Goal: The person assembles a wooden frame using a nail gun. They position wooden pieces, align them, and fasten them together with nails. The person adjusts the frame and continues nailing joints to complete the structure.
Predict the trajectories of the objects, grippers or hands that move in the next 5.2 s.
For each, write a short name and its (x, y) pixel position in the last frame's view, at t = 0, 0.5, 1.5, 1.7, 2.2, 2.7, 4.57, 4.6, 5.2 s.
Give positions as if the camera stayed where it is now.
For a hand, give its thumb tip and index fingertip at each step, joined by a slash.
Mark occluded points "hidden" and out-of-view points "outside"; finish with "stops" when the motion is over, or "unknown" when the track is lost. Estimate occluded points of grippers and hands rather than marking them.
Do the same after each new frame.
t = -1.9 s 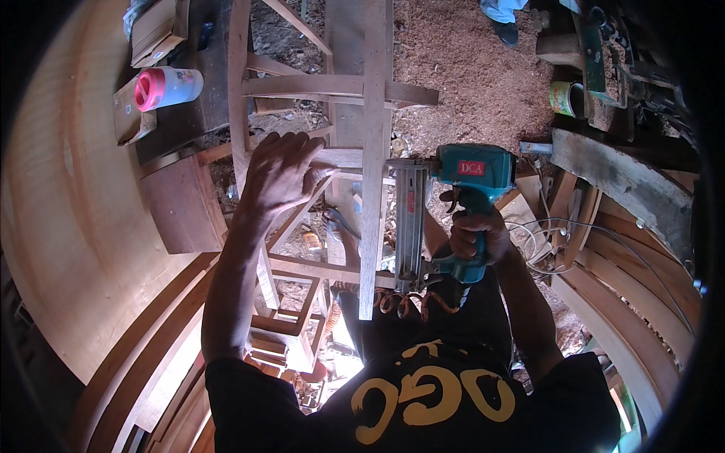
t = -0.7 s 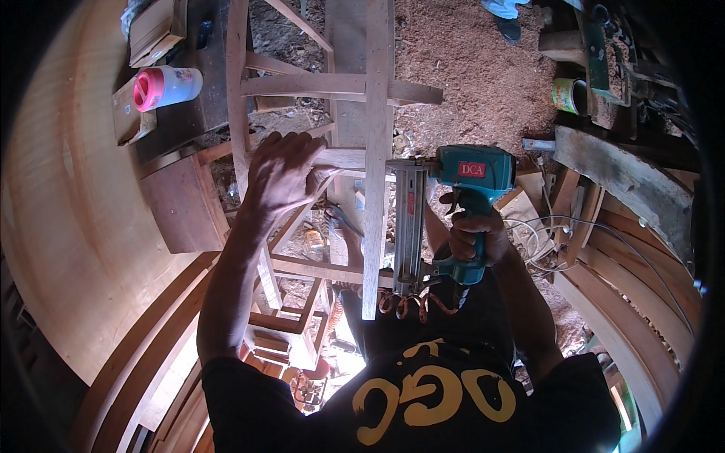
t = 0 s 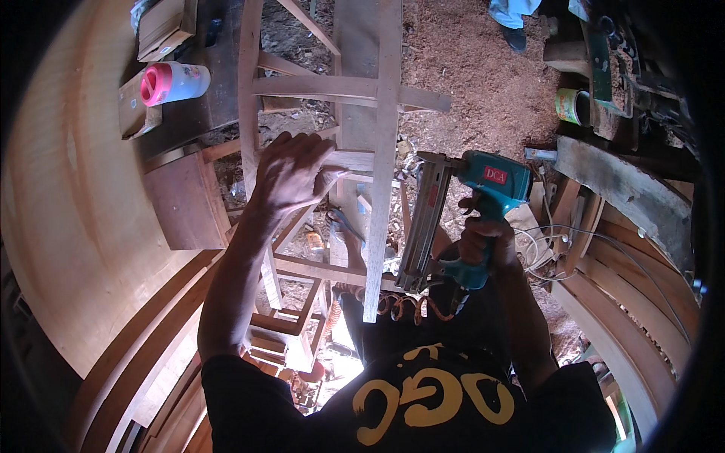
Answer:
teal pneumatic nail gun: (476, 206) (464, 205) (513, 241) (527, 266) (411, 345) (196, 386) (151, 315) stops
left hand: (338, 165)/(327, 149) (338, 163)/(325, 149) (328, 169)/(329, 133) (264, 236)/(253, 223) (299, 333)/(299, 326) (300, 358)/(302, 353) (218, 319)/(224, 312) (217, 318)/(224, 313) (229, 323)/(234, 316)
right hand: (480, 225)/(461, 203) (467, 227)/(449, 205) (518, 251)/(504, 239) (529, 275)/(523, 274) (397, 360)/(399, 331) (212, 398)/(210, 397) (161, 324)/(163, 323) (162, 325)/(163, 322) (163, 315)/(163, 313)

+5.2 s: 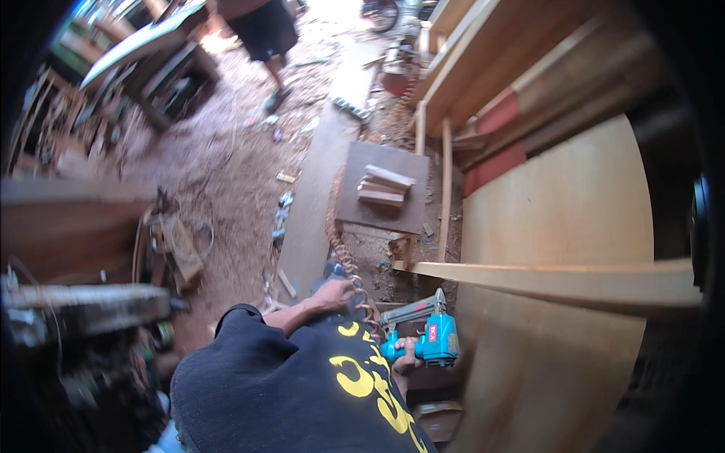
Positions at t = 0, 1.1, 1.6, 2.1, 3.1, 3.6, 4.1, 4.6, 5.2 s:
teal pneumatic nail gun: (426, 337) (336, 345) (318, 376) (309, 377) stops
left hand: (354, 293)/(353, 291) (282, 424)/(281, 421) (281, 400)/(267, 397) (281, 387)/(270, 384) (266, 374)/(271, 381) (272, 376)/(268, 380) (258, 377)/(267, 383) (260, 377)/(269, 386) (266, 377)/(268, 382)
right hand: (408, 336)/(410, 336) (351, 345)/(335, 333) (330, 380)/(320, 369) (318, 381)/(307, 368) (319, 381)/(312, 368) stops

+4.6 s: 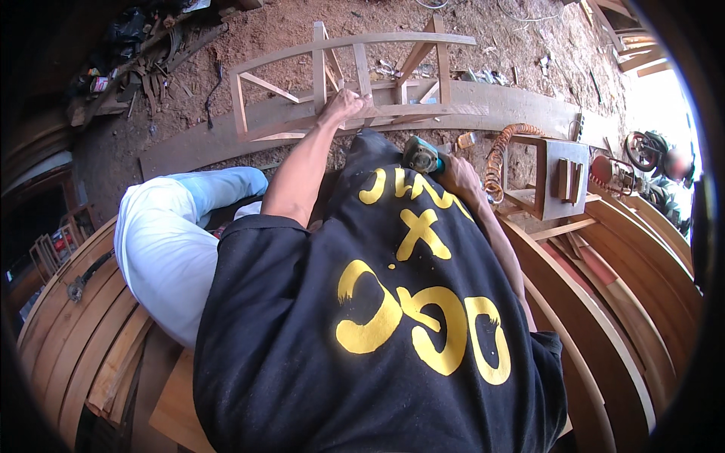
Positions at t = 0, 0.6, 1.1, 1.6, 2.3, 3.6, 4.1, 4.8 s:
teal pneumatic nail gun: (424, 157) (425, 158) (427, 159) (471, 126) (438, 80) (335, 182) (331, 193) (338, 192)
left hand: (371, 96)/(352, 111) (374, 104)/(355, 107) (371, 106)/(357, 109) (377, 116)/(356, 114) (370, 117)/(358, 116) (389, 236)/(390, 237) (390, 242)/(390, 242) (348, 172)/(343, 168)
right hand: (432, 172)/(434, 160) (431, 172)/(435, 163) (432, 177)/(437, 161) (463, 160)/(470, 123) (442, 106)/(435, 77) (349, 187)/(328, 185) (342, 206)/(328, 206) (387, 125)/(364, 91)

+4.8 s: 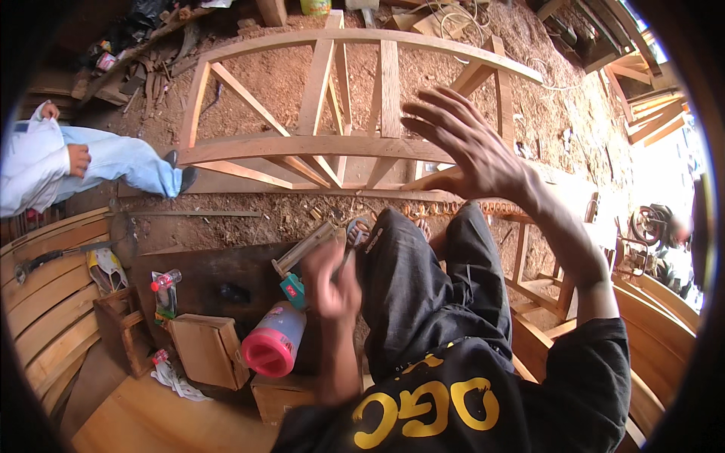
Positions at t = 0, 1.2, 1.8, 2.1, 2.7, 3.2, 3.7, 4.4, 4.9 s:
left hand: (344, 256)/(336, 248) (375, 149)/(365, 121) (371, 144)/(364, 120) (365, 143)/(366, 123) (388, 101)/(367, 110) (406, 110)/(380, 119) (404, 107)/(379, 113) (383, 84)/(371, 72) (340, 92)/(335, 88)
right hand: (425, 187)/(402, 115) (382, 164)/(363, 144) (382, 158)/(366, 146) (383, 160)/(363, 141) (399, 121)/(404, 116) (380, 133)/(403, 145) (390, 127)/(406, 139) (386, 248)/(380, 239) (323, 288)/(312, 276)

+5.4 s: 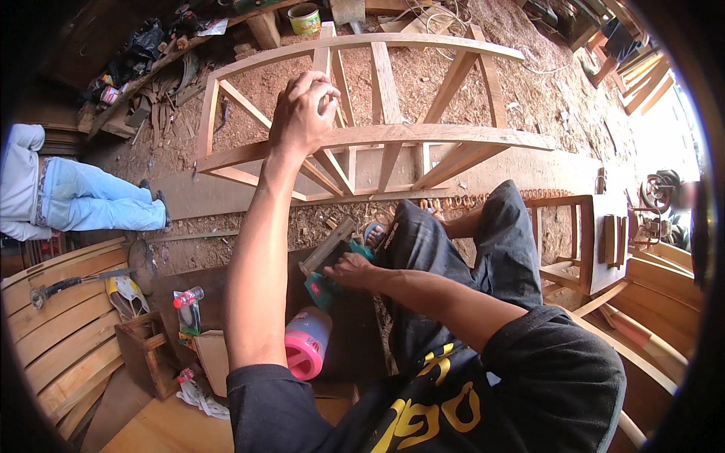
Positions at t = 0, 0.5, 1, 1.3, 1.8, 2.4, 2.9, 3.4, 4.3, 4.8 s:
teal pneumatic nail gun: (333, 270) (398, 254) (415, 233) (406, 218) (402, 217) (408, 228) (408, 218) (414, 225) (416, 216) (439, 228)
left hand: (332, 98)/(331, 95) (335, 92)/(332, 90) (386, 80)/(366, 73) (403, 75)/(379, 92) (393, 75)/(379, 89) stops
right hand: (338, 277)/(332, 269) (409, 257)/(398, 225) (416, 234)/(426, 203) (409, 229)/(419, 200) (410, 223)/(417, 195) (413, 230)/(422, 204) (409, 227)/(419, 197) (415, 230)/(426, 201) (413, 226)/(424, 196) (430, 241)/(444, 206)

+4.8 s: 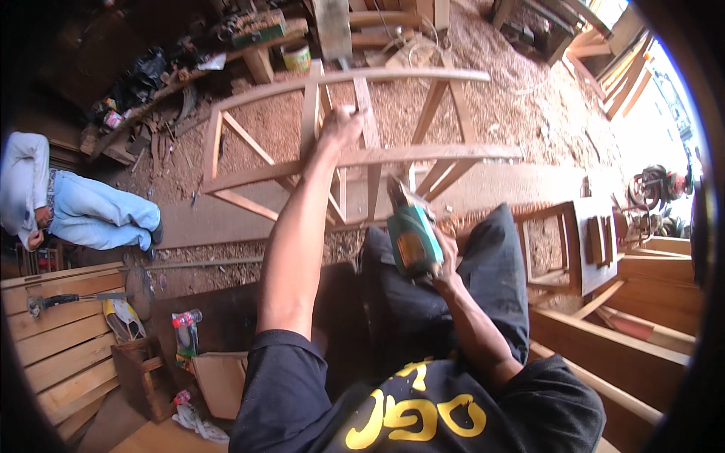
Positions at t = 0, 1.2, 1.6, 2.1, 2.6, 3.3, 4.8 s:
teal pneumatic nail gun: (415, 232) (505, 222) (501, 215) (508, 210) (503, 212) (514, 209) (212, 150)
left hand: (372, 111)/(360, 119) (354, 145)/(347, 147) (363, 123)/(347, 138) (357, 158)/(339, 139) (325, 156)/(299, 143) (233, 190)/(227, 156) (219, 174)/(228, 164)
right hand: (414, 254)/(425, 221) (488, 245)/(491, 246) (487, 235)/(494, 221) (492, 226)/(497, 221) (490, 228)/(496, 221) (498, 228)/(501, 232) (198, 154)/(213, 149)

